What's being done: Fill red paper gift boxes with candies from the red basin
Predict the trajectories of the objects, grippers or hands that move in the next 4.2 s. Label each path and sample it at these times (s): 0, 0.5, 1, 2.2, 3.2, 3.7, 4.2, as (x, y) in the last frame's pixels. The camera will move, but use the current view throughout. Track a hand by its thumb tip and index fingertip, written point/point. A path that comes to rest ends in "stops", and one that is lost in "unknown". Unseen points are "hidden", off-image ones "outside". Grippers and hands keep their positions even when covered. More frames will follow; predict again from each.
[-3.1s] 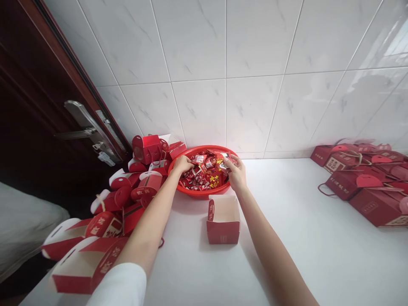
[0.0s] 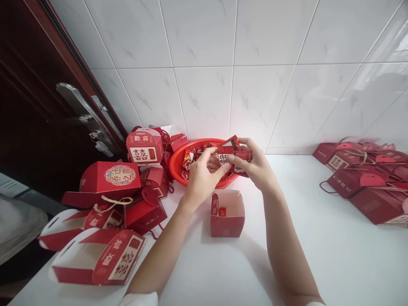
red candy with white square label: (222, 159) (229, 209) hidden hidden hidden hidden hidden
large red snack packet with white stripe: (230, 148) (241, 146) (227, 157) (211, 172) (216, 173) (237, 172) (224, 199)
dark red candy packet: (243, 160) (256, 159) (246, 166) (250, 203) hidden hidden hidden
left hand: (232, 164)/(223, 151) (227, 210)/(234, 210) (229, 160)/(227, 152) (213, 169)/(211, 168) (220, 170)/(219, 169) (228, 196)/(220, 197) (205, 205)/(211, 205)
right hand: (228, 154)/(231, 145) (243, 148)/(248, 139) (231, 160)/(232, 150) (258, 208)/(243, 205) (231, 176)/(227, 167) (240, 177)/(240, 170) (232, 199)/(229, 196)

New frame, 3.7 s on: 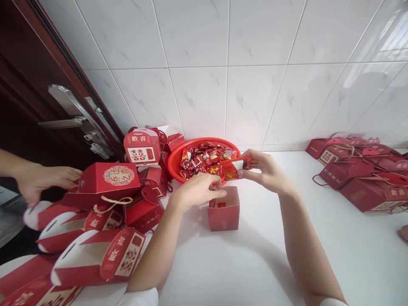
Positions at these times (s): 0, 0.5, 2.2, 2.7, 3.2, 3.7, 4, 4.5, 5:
small red paper gift box: (224, 211) (223, 212) (228, 216) (238, 206) (235, 207) stops
large red snack packet with white stripe: (233, 168) (222, 194) (227, 205) (236, 198) hidden hidden hidden hidden hidden
left hand: (226, 192)/(219, 193) (204, 201)/(210, 201) (209, 203)/(219, 203) (223, 191)/(230, 189) (225, 199)/(226, 202) (224, 199)/(224, 200) (225, 198)/(225, 197) (228, 199)/(234, 191) (234, 198)/(239, 199)
right hand: (236, 172)/(236, 166) (230, 194)/(227, 191) (234, 212)/(229, 213) (249, 196)/(246, 182) (244, 203)/(244, 194) (243, 206)/(244, 200) (244, 206)/(244, 198) (251, 207)/(244, 191) (243, 198)/(244, 189)

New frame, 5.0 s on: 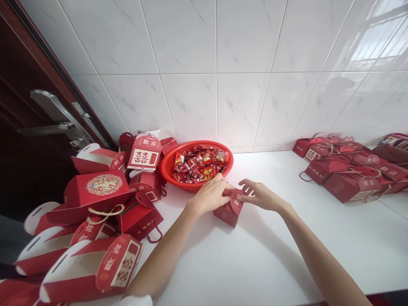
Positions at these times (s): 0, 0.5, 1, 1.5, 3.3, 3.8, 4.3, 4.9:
small red paper gift box: (229, 207) (229, 207) (231, 207) (235, 202) hidden hidden hidden hidden
red gift box with double-happiness label: (93, 269) (93, 269) (93, 269) (93, 269) (93, 269) (106, 272) (194, 246) (223, 210)
left hand: (227, 198)/(233, 198) (226, 194)/(231, 196) (231, 196)/(232, 200) (236, 198)/(239, 192) (193, 213)/(200, 209) (110, 262)/(103, 267) (183, 229)/(179, 240) (236, 216)/(240, 221)
right hand: (236, 196)/(237, 188) (236, 195)/(238, 197) (229, 213)/(232, 193) (233, 207)/(232, 189) unknown

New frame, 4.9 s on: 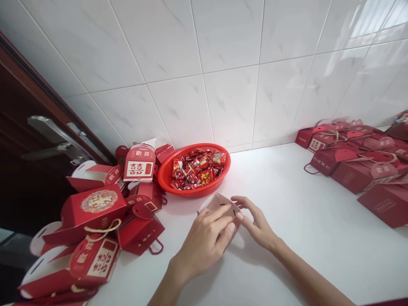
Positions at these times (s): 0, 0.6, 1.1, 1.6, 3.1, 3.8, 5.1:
red gift box with double-happiness label: (220, 217) (218, 222) (219, 226) (215, 229) (213, 218) stops
red and white candy packet: hidden hidden hidden hidden hidden (196, 166) (205, 166)
left hand: (232, 223)/(239, 227) (215, 220)/(222, 226) (221, 242)/(213, 202) (218, 249)/(206, 202) (181, 181)/(190, 172) (193, 171)/(190, 166) (205, 165)/(207, 162)
right hand: (236, 212)/(231, 200) (232, 196)/(233, 207) (232, 208)/(229, 216) unknown

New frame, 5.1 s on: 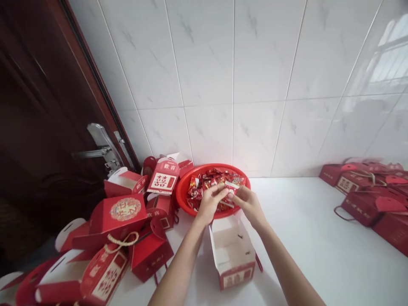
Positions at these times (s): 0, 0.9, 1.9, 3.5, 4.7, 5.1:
red and white candy packet: (231, 190) (230, 194) (225, 195) (229, 190) stops
left hand: (231, 188)/(232, 185) (229, 186)/(231, 188) (226, 186)/(225, 185) (207, 189)/(205, 187) (204, 192)/(207, 191) (207, 184)/(204, 180)

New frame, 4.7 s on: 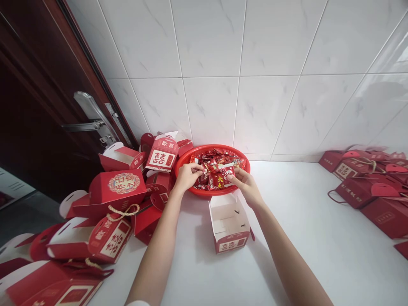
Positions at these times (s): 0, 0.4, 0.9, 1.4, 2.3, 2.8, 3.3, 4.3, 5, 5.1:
red and white candy packet: (227, 172) (228, 171) (227, 172) (228, 171) (234, 167) (235, 168) (235, 168) (241, 166) stops
small red and white candy: hidden hidden hidden (212, 182) (222, 166) (224, 167) (224, 169) (233, 170) stops
left hand: (202, 172)/(205, 171) (205, 164)/(203, 160) (205, 172)/(208, 171) (212, 188)/(217, 183) (217, 172)/(227, 166) (223, 165)/(222, 170) (226, 167)/(223, 172) (210, 178)/(216, 176) (209, 165)/(212, 164) (209, 167)/(211, 163)
right hand: (228, 175)/(227, 175) (228, 175)/(227, 174) (228, 174)/(227, 174) (229, 173)/(227, 170) (228, 171)/(229, 166) (227, 174)/(230, 165) (227, 173)/(229, 165) (232, 170)/(234, 168) stops

